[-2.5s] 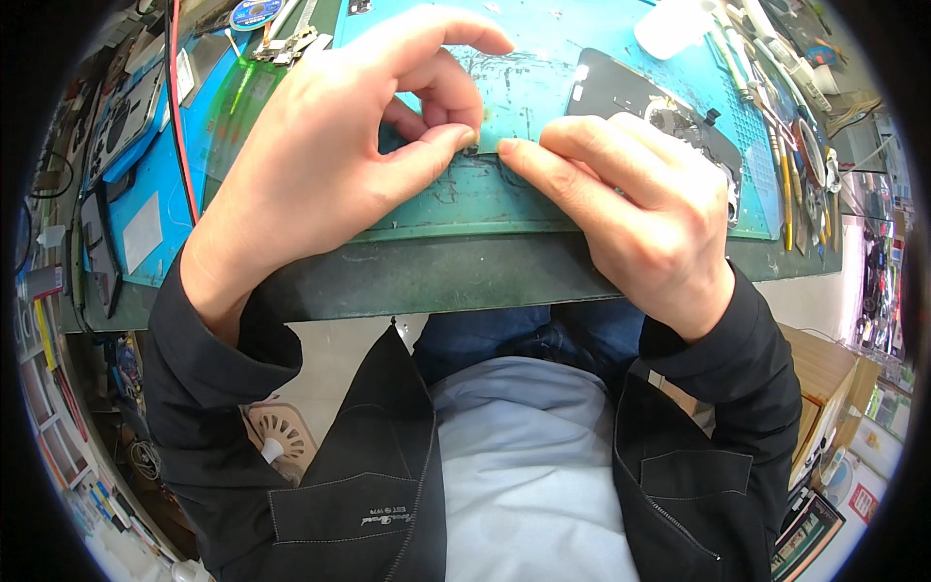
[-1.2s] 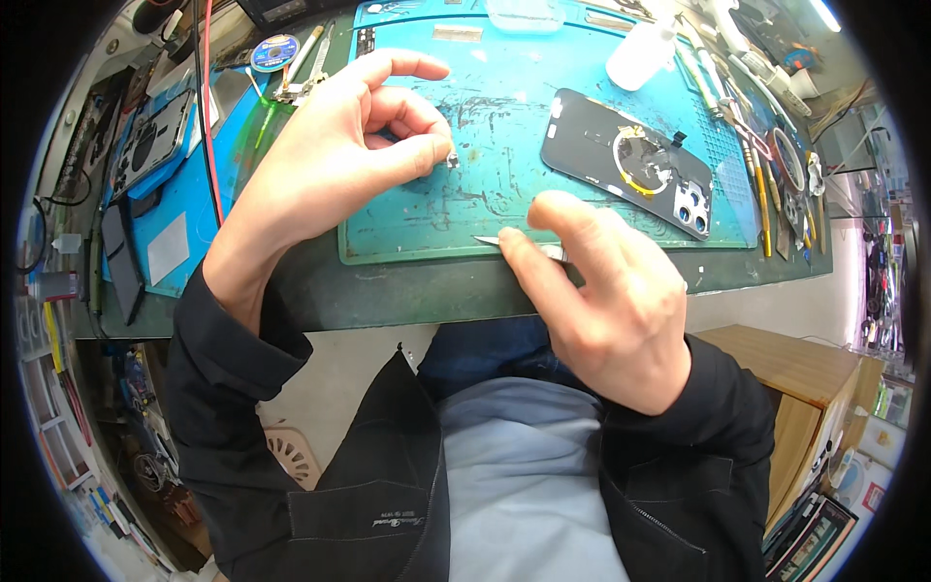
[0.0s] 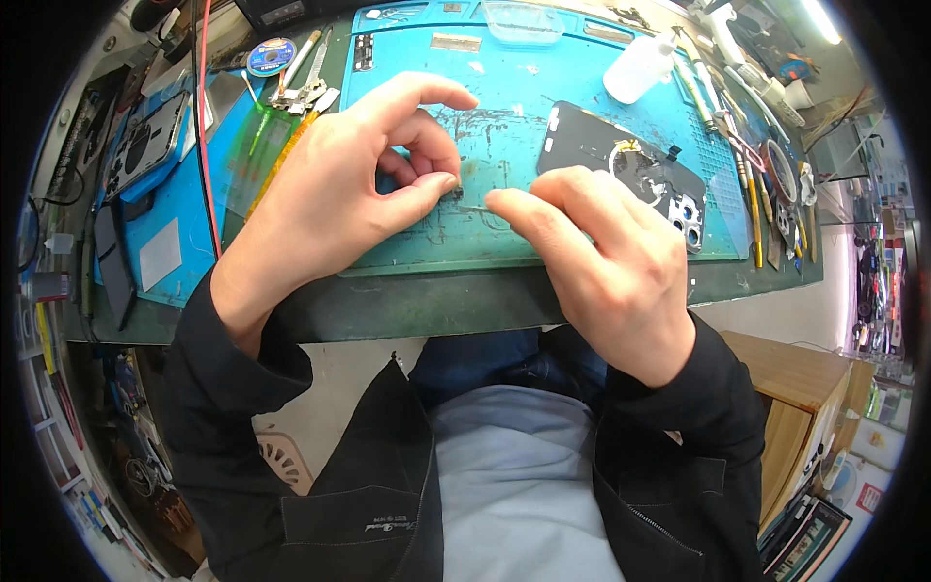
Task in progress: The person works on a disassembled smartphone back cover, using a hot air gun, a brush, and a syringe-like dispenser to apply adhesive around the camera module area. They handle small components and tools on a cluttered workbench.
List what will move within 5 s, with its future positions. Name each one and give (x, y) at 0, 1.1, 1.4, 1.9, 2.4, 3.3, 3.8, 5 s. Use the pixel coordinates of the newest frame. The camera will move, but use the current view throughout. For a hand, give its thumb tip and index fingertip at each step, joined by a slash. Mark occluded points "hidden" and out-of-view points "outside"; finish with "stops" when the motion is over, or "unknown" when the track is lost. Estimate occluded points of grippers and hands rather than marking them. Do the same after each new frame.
tiny black and metal phone component: (457, 191) (488, 206) (498, 241) (501, 258) (483, 237) (458, 208) (456, 206) (395, 113)
metal scalpel knife: (483, 210) (546, 191) (552, 218) (559, 232) (505, 197) (480, 210) (476, 210) hidden
left hand: (441, 181)/(470, 104) (466, 220)/(485, 171) (470, 251)/(489, 221) (459, 259)/(473, 241) (440, 222)/(445, 211) (430, 211)/(428, 204) (430, 210)/(428, 203) (370, 128)/(370, 116)
right hand: (546, 232)/(513, 201) (514, 223)/(514, 224) (507, 251)/(491, 256) (529, 270)/(493, 272) (504, 244)/(518, 219) (536, 243)/(513, 208) (532, 249)/(509, 204) (493, 314)/(510, 289)

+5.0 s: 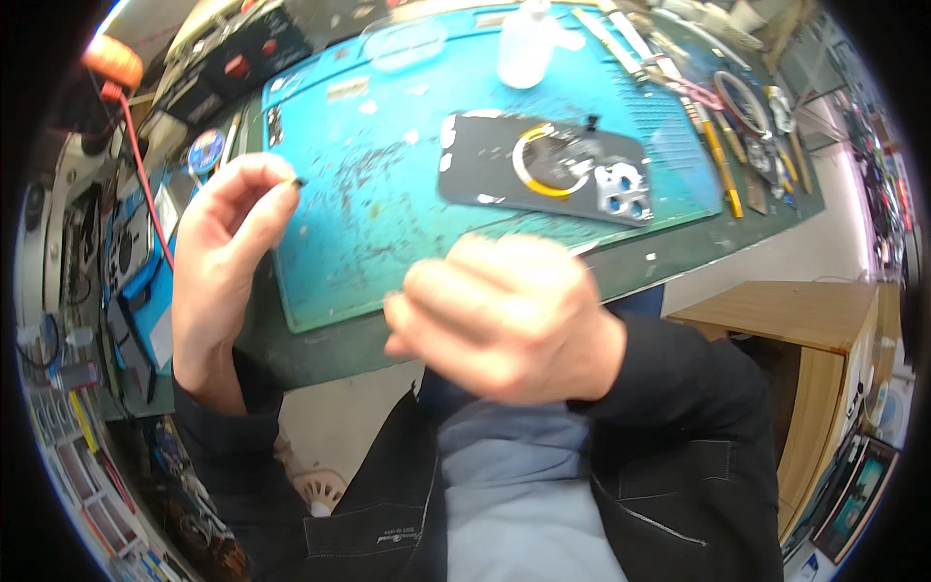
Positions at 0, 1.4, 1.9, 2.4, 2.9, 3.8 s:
tiny black and metal phone component: (298, 183) hidden (383, 238) stops
metal scalpel knife: hidden (735, 145) (747, 163) stops
left hand: (288, 199)/(289, 187) (338, 241)/(338, 232) (573, 330)/(594, 303) (339, 322)/(376, 293) (284, 319)/(266, 288) (298, 296)/(285, 269)
right hand: (433, 339)/(439, 314) (747, 174)/(748, 162) (715, 437)/(737, 445) (794, 158)/(808, 129) outside outside

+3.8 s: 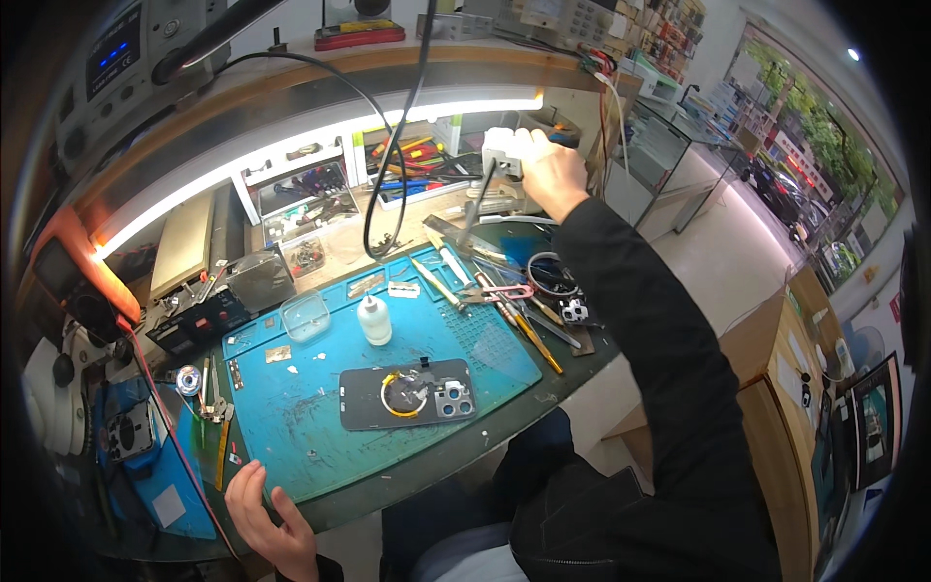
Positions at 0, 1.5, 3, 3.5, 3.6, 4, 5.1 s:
white glue gun with black plunger: (503, 150) (456, 157) (477, 165) stops
cream syringe adhesive dispenser gun: (528, 196) (528, 196) (552, 191) (593, 432) (600, 453) (624, 449) (650, 435)
left hand: (270, 488)/(259, 471) (277, 496)/(265, 476) (268, 481)/(260, 463) (542, 535)/(532, 437) (589, 538)/(584, 455) (591, 498)/(578, 426) (558, 476)/(549, 449)
right hand: (530, 161)/(527, 145) (456, 165)/(476, 143) (558, 215)/(546, 174) (573, 430)/(573, 464) (577, 454)/(587, 493) (610, 523)/(574, 419) (667, 509)/(599, 388)

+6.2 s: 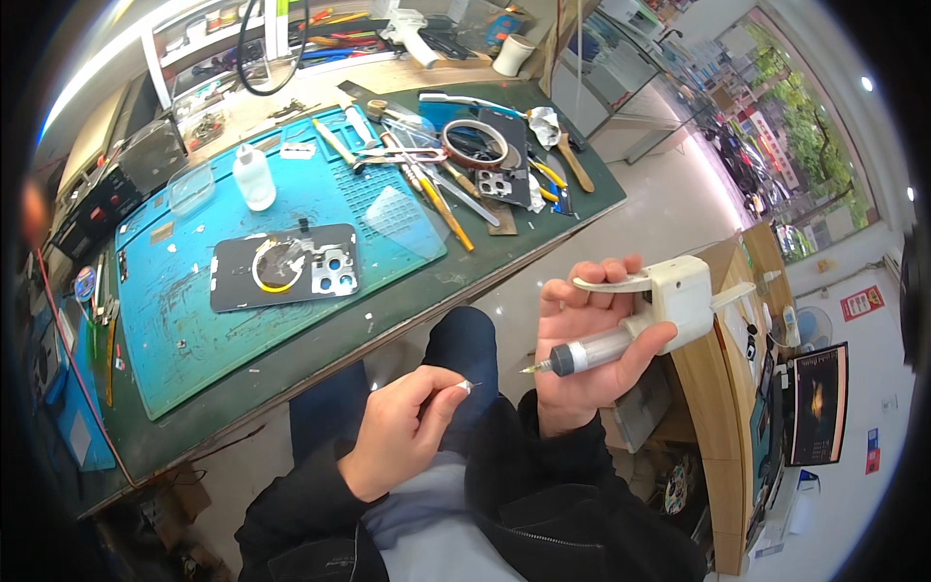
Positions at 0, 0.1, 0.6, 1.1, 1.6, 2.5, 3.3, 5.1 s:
cream syringe adhesive dispenser gun: (669, 303) (669, 296) (677, 285) (566, 143) (527, 129) (366, 127) (369, 119) (180, 268)
small white nozzle cap: (464, 387) (452, 388) (131, 337) (125, 340) stops
green dispensing needle tip: (529, 370) (531, 363) (539, 286) (430, 228) (413, 221) hidden (284, 231) hidden
left hand: (455, 389)/(457, 388) (446, 391)/(452, 381) (125, 349)/(121, 342) (117, 361)/(105, 342) (120, 370)/(106, 349) (179, 365)/(167, 337) (213, 373)/(207, 340) (207, 402)/(189, 378)
right hand: (678, 341)/(632, 260) (686, 342)/(635, 252) (613, 298)/(620, 208) (527, 158)/(528, 120) (494, 151)/(496, 113) (325, 176)/(317, 161) (329, 163)/(313, 147) (148, 316)/(143, 286)

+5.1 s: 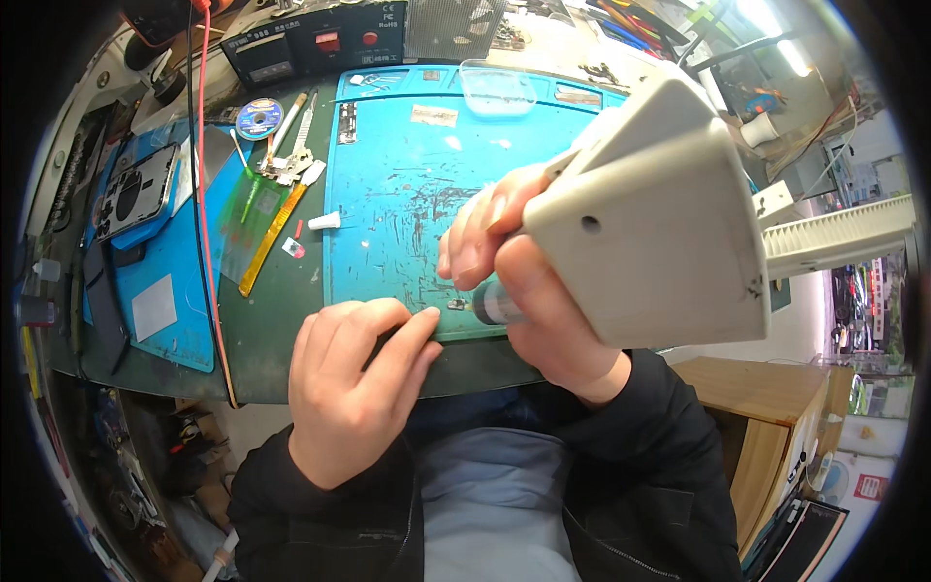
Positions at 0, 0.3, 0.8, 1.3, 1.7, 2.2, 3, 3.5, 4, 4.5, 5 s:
cream syringe adhesive dispenser gun: (647, 233) (620, 222) (610, 210) (612, 198) (618, 197) (735, 221) (775, 349) (805, 393) (807, 400) (806, 385) (791, 298)
green dispensing needle tip: hidden hidden hidden hidden hidden (508, 327) (641, 405) (634, 427) hidden hidden hidden
left hand: (420, 343)/(423, 310) (440, 363)/(437, 318) (445, 363)/(440, 317) (447, 361)/(441, 318) (446, 362)/(440, 317) (454, 350)/(439, 327) (598, 403)/(623, 407) (633, 414)/(616, 450) (323, 110)/(317, 107) (556, 200)/(565, 190) (686, 56)/(686, 49)
right hand: (515, 244)/(490, 187) (488, 247)/(474, 202) (474, 243)/(471, 211) (469, 245)/(474, 221) (506, 227)/(473, 180) (674, 221)/(627, 104) (740, 340)/(741, 270) (779, 410)/(801, 354) (785, 411)/(803, 370) (793, 383)/(804, 346) (781, 328)/(786, 305)

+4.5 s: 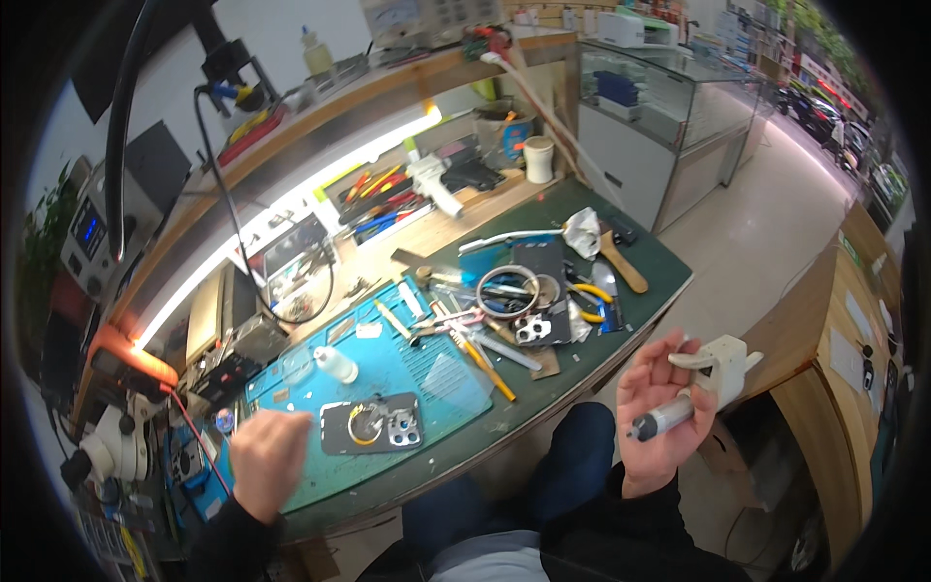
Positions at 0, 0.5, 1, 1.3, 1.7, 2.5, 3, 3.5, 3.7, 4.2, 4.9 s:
cream syringe adhesive dispenser gun: (719, 372) (675, 279) (622, 250) (594, 253) (598, 248) (591, 241) stops
clear bag of pink needle tips: hidden hidden hidden hidden hidden (519, 330) (470, 267) (503, 265) (487, 245) (503, 231) (490, 200)
left hand: (308, 424)/(308, 417) (449, 172)/(449, 163) (466, 156)/(464, 149) (456, 160)/(452, 161) (455, 143)/(455, 138) (475, 326)/(480, 321) (479, 270)/(486, 273) (496, 259)/(497, 269) (490, 249)/(489, 263) (516, 250)/(502, 258) (500, 221)/(483, 194)
right hand: (698, 384)/(689, 332) (680, 321)/(686, 284) (639, 301)/(643, 239) (614, 310)/(612, 250) (614, 296)/(613, 239) (525, 343)/(516, 306) (477, 300)/(477, 261) (503, 261)/(495, 262) (508, 241)/(499, 234) (510, 244)/(515, 239) (518, 171)/(519, 174)

